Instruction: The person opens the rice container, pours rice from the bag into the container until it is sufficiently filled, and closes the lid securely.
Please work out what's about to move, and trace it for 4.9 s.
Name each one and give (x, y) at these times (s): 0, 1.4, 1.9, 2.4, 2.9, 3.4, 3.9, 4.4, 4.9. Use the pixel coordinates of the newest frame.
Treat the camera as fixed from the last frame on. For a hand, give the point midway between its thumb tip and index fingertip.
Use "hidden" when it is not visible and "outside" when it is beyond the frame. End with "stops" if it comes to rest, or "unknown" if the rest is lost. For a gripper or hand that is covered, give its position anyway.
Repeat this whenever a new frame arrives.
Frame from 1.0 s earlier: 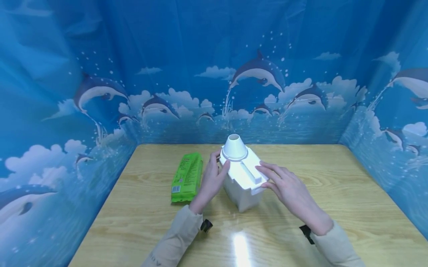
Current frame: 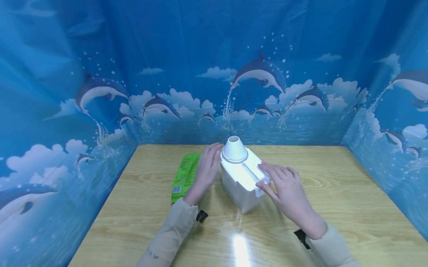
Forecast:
left hand: (221, 147) (222, 153) (223, 160) (222, 167) (223, 169) (222, 169) (222, 169) (223, 176) (225, 177)
right hand: (258, 175) (266, 170) (269, 166) (269, 163) (269, 162) (253, 168) (246, 170) stops

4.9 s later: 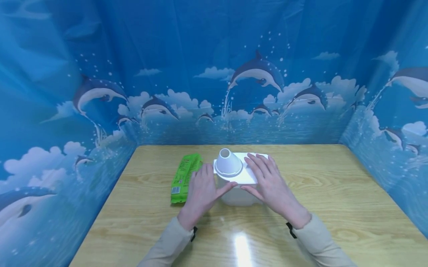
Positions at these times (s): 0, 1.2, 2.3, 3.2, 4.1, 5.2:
right hand: (243, 173) (243, 173) (265, 167) (266, 179) (268, 175) (263, 168)

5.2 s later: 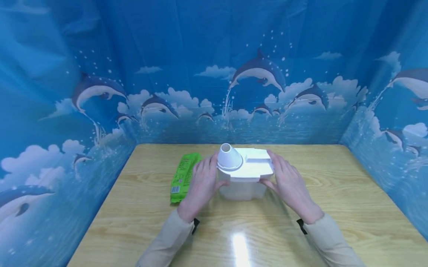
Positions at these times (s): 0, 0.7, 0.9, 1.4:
translucent rice container with white lid and cup: (244, 174) (243, 160) (242, 156) (242, 155)
left hand: (223, 169) (222, 154) stops
right hand: (264, 168) (261, 152) (259, 149) (260, 149)

